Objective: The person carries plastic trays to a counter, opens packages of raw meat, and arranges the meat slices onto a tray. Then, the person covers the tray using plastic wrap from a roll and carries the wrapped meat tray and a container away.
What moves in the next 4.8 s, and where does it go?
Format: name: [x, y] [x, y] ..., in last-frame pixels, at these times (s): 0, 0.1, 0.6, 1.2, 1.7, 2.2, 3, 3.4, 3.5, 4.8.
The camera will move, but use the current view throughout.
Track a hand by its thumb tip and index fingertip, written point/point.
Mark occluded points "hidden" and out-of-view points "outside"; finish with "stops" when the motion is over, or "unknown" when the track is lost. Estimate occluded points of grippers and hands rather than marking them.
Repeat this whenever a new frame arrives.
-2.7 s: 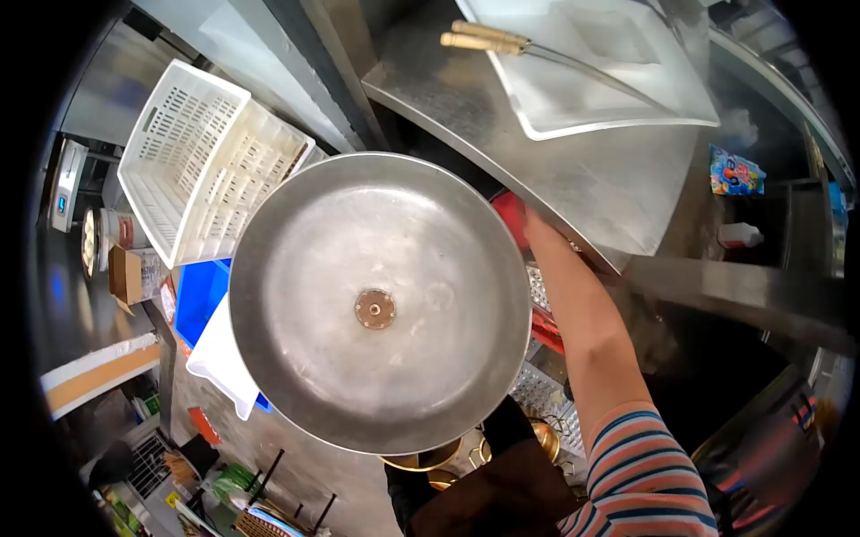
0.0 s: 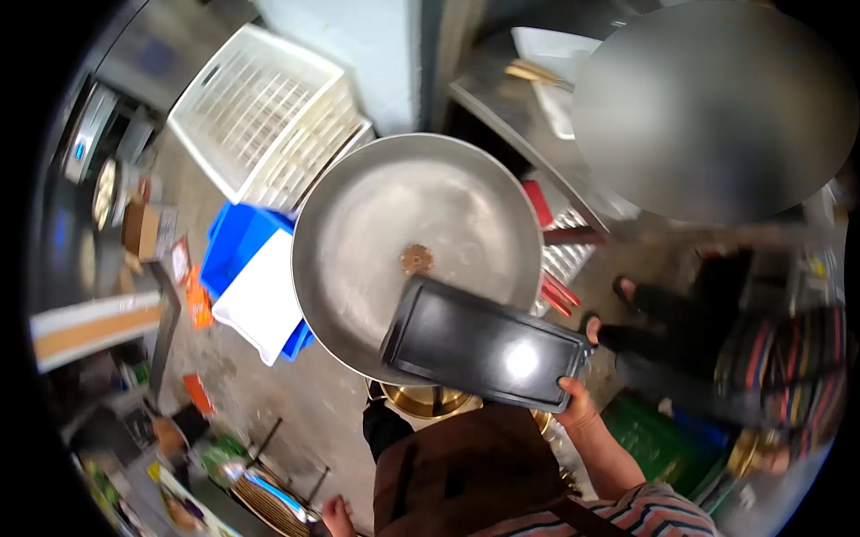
stack of black plastic trays: [484, 345] [458, 408] [385, 531] outside outside outside outside outside outside outside
left hand: [340, 499]/[339, 495] [293, 449]/[299, 439] [330, 478]/[357, 465] outside outside outside outside outside outside outside
right hand: [560, 380]/[545, 359] [536, 446]/[527, 418] outside outside outside outside outside outside outside outside

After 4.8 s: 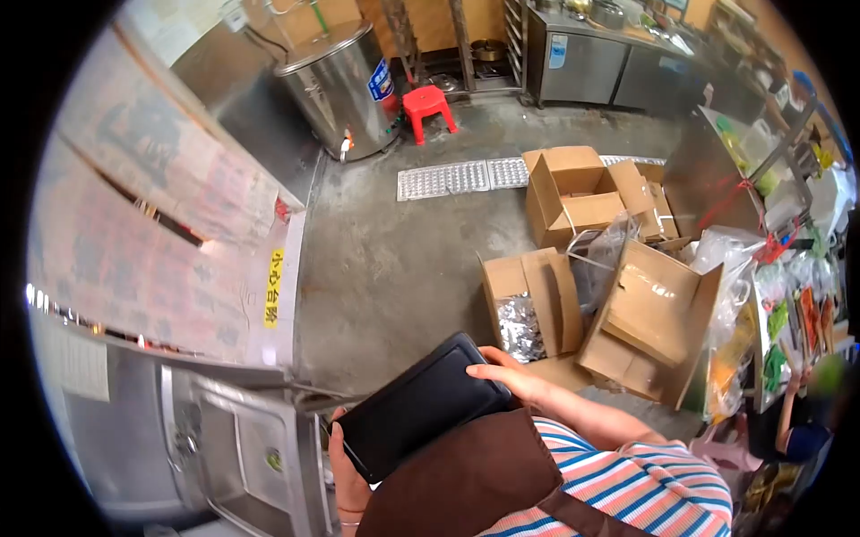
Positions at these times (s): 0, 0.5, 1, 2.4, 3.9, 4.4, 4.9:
stack of black plastic trays: [421, 407] [355, 194] [428, 92] [632, 43] [759, 145] [781, 167] [783, 175]
left hand: [335, 425]/[347, 408] [291, 208]/[307, 208] [390, 81]/[398, 86] [625, 29]/[628, 37] [761, 130]/[764, 138] [779, 157]/[783, 166] [780, 163]/[783, 169]
right hand: [473, 367]/[473, 355] [390, 163]/[402, 176] [461, 91]/[470, 106] [643, 53]/[643, 70] [755, 141]/[750, 152] [776, 163]/[771, 174] [777, 174]/[776, 184]

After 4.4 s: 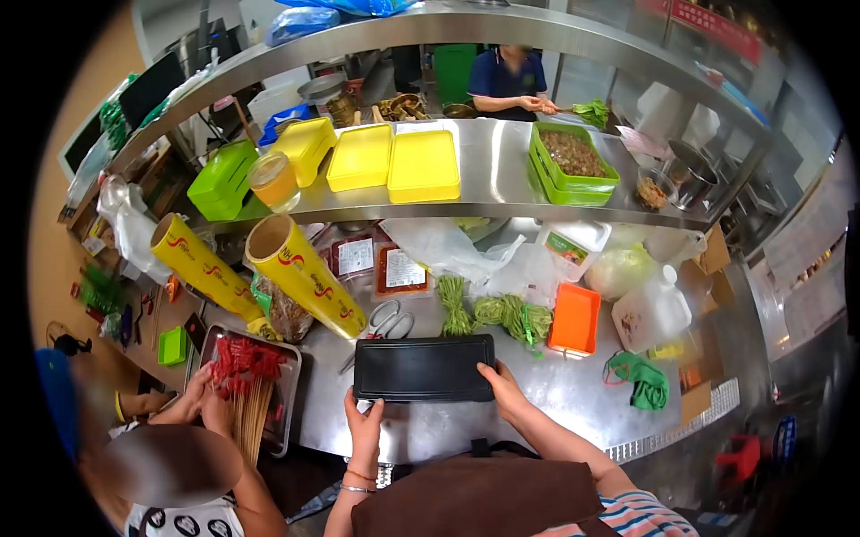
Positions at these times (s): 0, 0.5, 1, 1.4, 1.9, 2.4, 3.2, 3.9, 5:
stack of black plastic trays: [425, 369] [419, 350] stops
black plastic tray: hidden hidden hidden [418, 345] [489, 402] [508, 408] [510, 412] [509, 408] [507, 400]
clear tray of raw meat: [318, 260] [318, 260] [318, 260] [318, 260] [318, 260] [318, 260] [318, 260] [314, 261] [528, 413]
left hand: [383, 403]/[356, 386] [378, 391]/[356, 380] [393, 425]/[383, 399] [357, 371]/[352, 361] [424, 440]/[407, 415] [425, 402]/[419, 384] [365, 255]/[339, 263] [345, 227]/[334, 239] [521, 413]/[517, 392]
right hand: [479, 365]/[482, 359] [467, 351]/[477, 335] [545, 396]/[538, 397] [481, 349]/[486, 334] [561, 404]/[564, 386] [570, 413]/[574, 395] [547, 406]/[549, 388] [547, 405]/[550, 386] [544, 412]/[545, 413]

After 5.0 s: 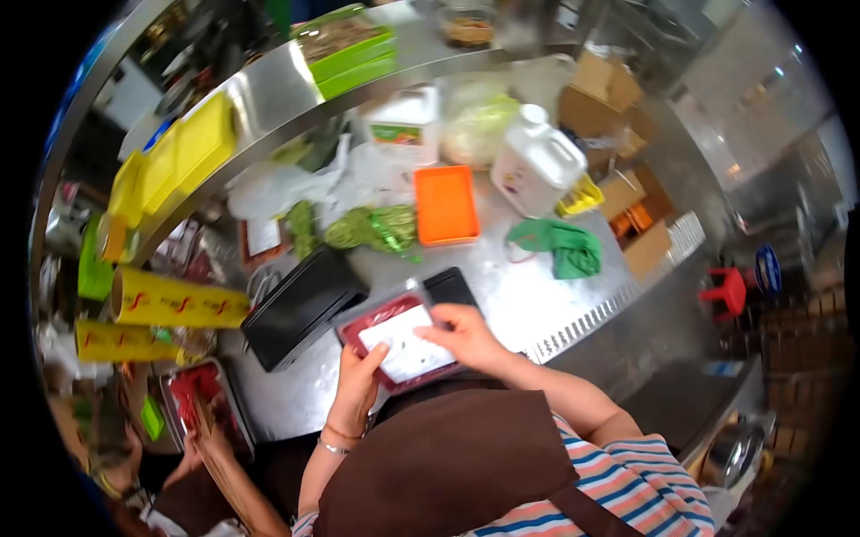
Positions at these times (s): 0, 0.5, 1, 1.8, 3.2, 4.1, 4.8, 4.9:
clear tray of raw meat: [400, 341] [456, 361] [411, 361] [385, 419] [329, 399] [339, 400] [347, 408] [384, 389]
grey-handled scissors: [262, 286] [262, 286] [262, 286] [262, 286] [262, 286] [258, 273] [529, 363] [563, 364]
green cloth: [558, 247] [558, 247] [558, 247] [549, 385] [540, 246] stops
left hand: [389, 345]/[385, 320] [447, 367]/[445, 353] [394, 374]/[382, 356] [374, 433]/[358, 418] [314, 408]/[313, 402] [317, 412]/[310, 406] [324, 417]/[328, 399] [356, 399]/[361, 376]
right hand: [420, 334]/[425, 332] [480, 380]/[477, 365] [534, 343]/[531, 337] [567, 380]/[565, 384] [254, 288]/[249, 290] [273, 255]/[260, 254] [539, 398]/[534, 361] [557, 380]/[564, 353]

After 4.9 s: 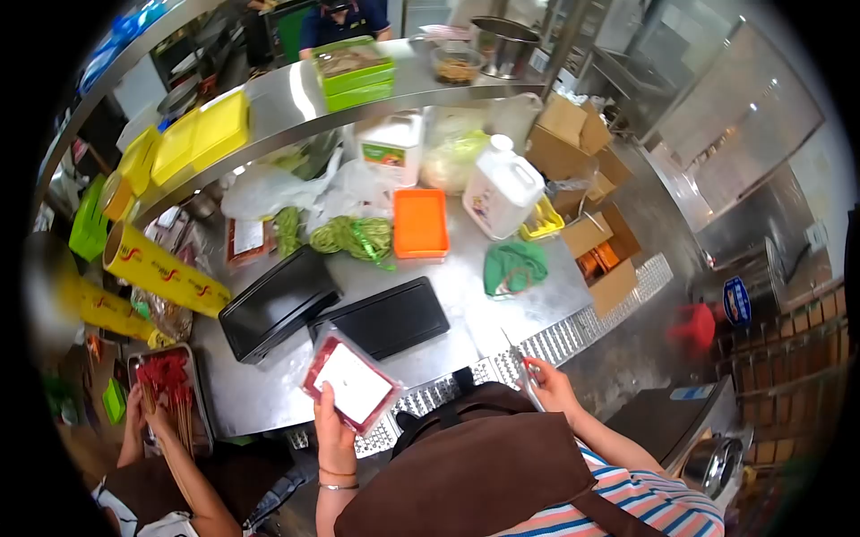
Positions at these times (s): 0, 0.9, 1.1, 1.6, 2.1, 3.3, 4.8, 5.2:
clear tray of raw meat: [349, 383] [518, 296] [534, 292] [533, 299] [538, 310] [540, 315] [491, 331] [498, 327]
grey-handled scissors: [525, 372] [588, 321] [588, 308] [592, 324] [581, 323] [583, 319] [550, 270] [554, 274]
left hand: [321, 386]/[329, 367] [530, 290]/[514, 279] [545, 284]/[531, 274] [541, 289]/[532, 281] [543, 300]/[536, 291] [547, 306]/[543, 299] [486, 311]/[490, 308] [480, 315]/[484, 309]
right hand: [519, 387]/[526, 361] [604, 339]/[602, 318] [600, 324]/[601, 303] [599, 333]/[600, 320] [586, 333]/[591, 325] [585, 322]/[594, 323] [566, 286]/[566, 264] [539, 312]/[536, 302]

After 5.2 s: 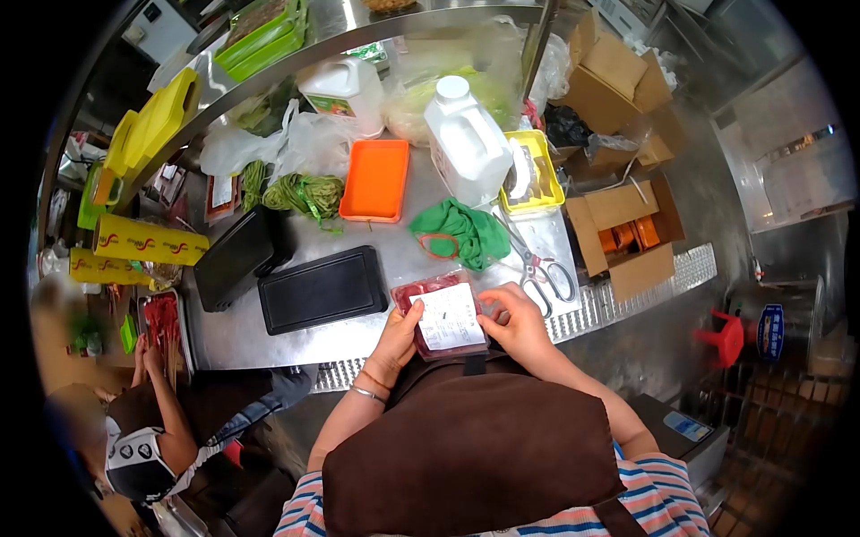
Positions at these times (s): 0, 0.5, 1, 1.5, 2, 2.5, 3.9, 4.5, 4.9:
black plastic tray: [322, 289] [322, 289] [322, 289] [322, 289] [299, 301] [311, 311] [298, 307] stops
clear tray of raw meat: [442, 315] [452, 317] [509, 289] [513, 289] [422, 295] [408, 305] stops
clear plastic wrapper with white label: hidden hidden [432, 296] [427, 298] [398, 298] [398, 298] hidden hidden hidden
slice of raw meat: hidden hidden hidden hidden hidden hidden [393, 287] [406, 278] [409, 279]
left hand: [417, 301]/[429, 292] [408, 289]/[436, 289] [392, 278]/[404, 277] [393, 282]/[370, 255] [286, 319]/[276, 300] [293, 341]/[279, 308] [381, 322]/[379, 282] [396, 275]/[406, 274] [398, 285]/[405, 278]
right hand: [478, 318]/[479, 304] [486, 312]/[482, 307] [540, 291]/[543, 282] [545, 289]/[544, 278] [452, 288]/[456, 279] [432, 310]/[439, 304] [411, 278]/[414, 286] [406, 298]/[417, 280] [406, 297]/[421, 285]

